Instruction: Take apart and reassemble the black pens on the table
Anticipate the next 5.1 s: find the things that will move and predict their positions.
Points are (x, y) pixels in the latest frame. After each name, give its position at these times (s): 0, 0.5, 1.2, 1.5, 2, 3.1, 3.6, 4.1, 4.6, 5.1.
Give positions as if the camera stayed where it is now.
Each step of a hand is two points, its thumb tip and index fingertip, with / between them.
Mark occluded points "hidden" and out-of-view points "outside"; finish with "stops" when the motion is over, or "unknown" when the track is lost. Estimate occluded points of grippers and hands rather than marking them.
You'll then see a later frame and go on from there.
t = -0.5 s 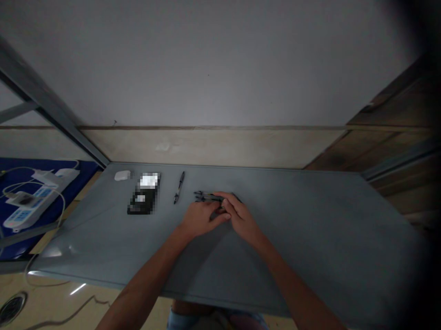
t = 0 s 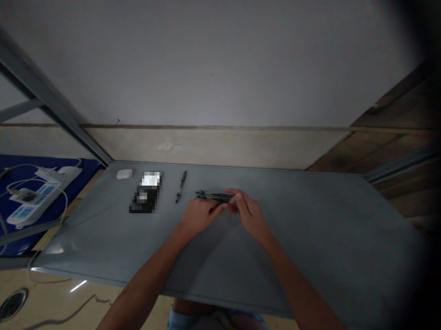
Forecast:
left hand: (225, 205)/(215, 213) (224, 202)/(212, 211) (223, 202)/(212, 210) (223, 202)/(213, 210) (224, 203)/(213, 211) (227, 211)/(222, 204) stops
right hand: (237, 194)/(225, 191) (240, 205)/(243, 200) (242, 192)/(244, 193) (239, 193)/(245, 197) (237, 193)/(242, 196) (225, 202)/(232, 218) (227, 199)/(229, 214) stops

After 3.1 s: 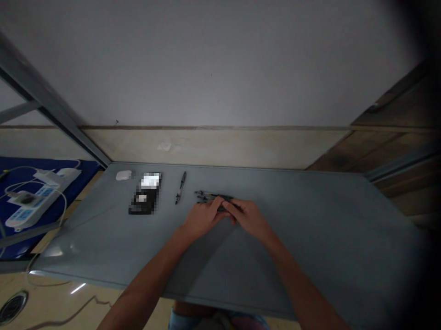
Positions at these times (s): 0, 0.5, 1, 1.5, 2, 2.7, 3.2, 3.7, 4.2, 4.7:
black click pen: (220, 199) (220, 200) (220, 199) (220, 199) (222, 200) (218, 196) (245, 199) (258, 202) (254, 202) (254, 203)
left hand: (228, 212)/(222, 204) (228, 212)/(225, 206) (226, 210)/(223, 209) (225, 209)/(223, 209) (226, 210)/(224, 207) (210, 189)/(212, 189) (232, 212)/(228, 210) (133, 211)/(129, 205) (141, 210)/(129, 202) (142, 210)/(131, 200)
right hand: (225, 203)/(232, 219) (227, 200)/(230, 215) (227, 200)/(231, 215) (226, 201)/(229, 213) (226, 202)/(229, 213) (225, 203)/(220, 195) (257, 183)/(248, 192) (283, 185)/(273, 203) (275, 187)/(272, 201) (277, 188)/(273, 202)

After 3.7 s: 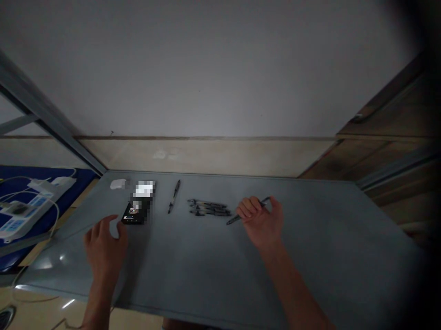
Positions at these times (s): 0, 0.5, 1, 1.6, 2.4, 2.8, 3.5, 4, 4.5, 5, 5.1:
black click pen: (247, 212) (244, 212) (244, 213) (243, 212) (240, 217) (242, 217) (242, 216) (240, 216) stops
left hand: (124, 221)/(120, 215) (133, 219)/(121, 211) (133, 219)/(123, 209) (145, 220)/(138, 206) (119, 215)/(114, 208) (125, 213)/(121, 207) (136, 200)/(132, 189) (138, 196)/(132, 188) (137, 196)/(133, 190) (131, 194)/(129, 190) (135, 193)/(130, 191)
right hand: (270, 195)/(262, 213) (264, 196)/(261, 211) (265, 198)/(262, 211) (266, 196)/(260, 211) (258, 197)/(257, 213) (261, 198)/(259, 213) (260, 198)/(258, 213) (259, 197)/(256, 213) stops

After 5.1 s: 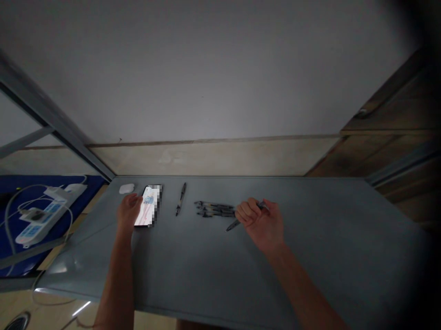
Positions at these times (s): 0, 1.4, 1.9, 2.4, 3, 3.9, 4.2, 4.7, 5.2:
black smartphone: (147, 206) (89, 247) (84, 242) (71, 229) stops
black click pen: (245, 216) (254, 213) (255, 215) (253, 215) (251, 216) (245, 216) (244, 211) (210, 199) (180, 183)
left hand: (142, 197)/(138, 195) (101, 253)/(66, 243) unknown
right hand: (262, 197)/(262, 213) (273, 194)/(269, 212) (274, 195)/(272, 212) (269, 196)/(268, 211) (269, 196)/(267, 211) (263, 198)/(260, 215) (262, 194)/(254, 204) (228, 208)/(223, 216) (219, 217)/(219, 222)

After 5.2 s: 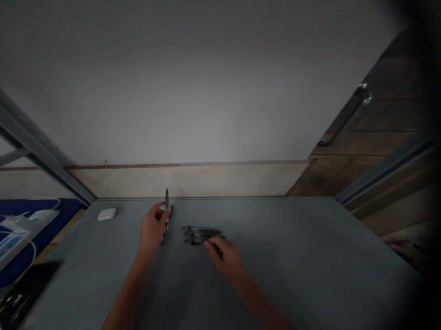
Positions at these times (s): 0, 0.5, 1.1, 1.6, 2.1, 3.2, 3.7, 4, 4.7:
black click pen: (166, 207) (158, 224) stops
black click pen: (203, 237) (203, 237) (207, 236) (207, 233) stops
left hand: (169, 209)/(166, 205) (161, 220)/(159, 221) (210, 247)/(206, 240) (201, 237)/(201, 234) (203, 236)/(203, 240) (207, 240)/(208, 235) (206, 237)/(204, 239) (205, 234)/(197, 241) (204, 236)/(203, 236)
right hand: (206, 244)/(206, 249) (208, 243)/(207, 239) (210, 243)/(206, 241) (214, 238)/(209, 236) (214, 241)/(212, 236) (215, 238)/(212, 231) (217, 233)/(215, 230) (221, 231)/(219, 228) (225, 225)/(218, 227)

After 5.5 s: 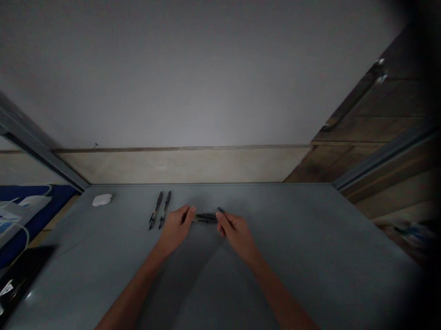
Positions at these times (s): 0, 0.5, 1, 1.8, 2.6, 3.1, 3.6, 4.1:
right hand: (217, 213)/(219, 230) (222, 210)/(221, 226) (222, 210)/(221, 225) (220, 211)/(218, 218) (219, 211)/(219, 228) (217, 213)/(216, 223) (218, 211)/(216, 222) (220, 210)/(219, 225)

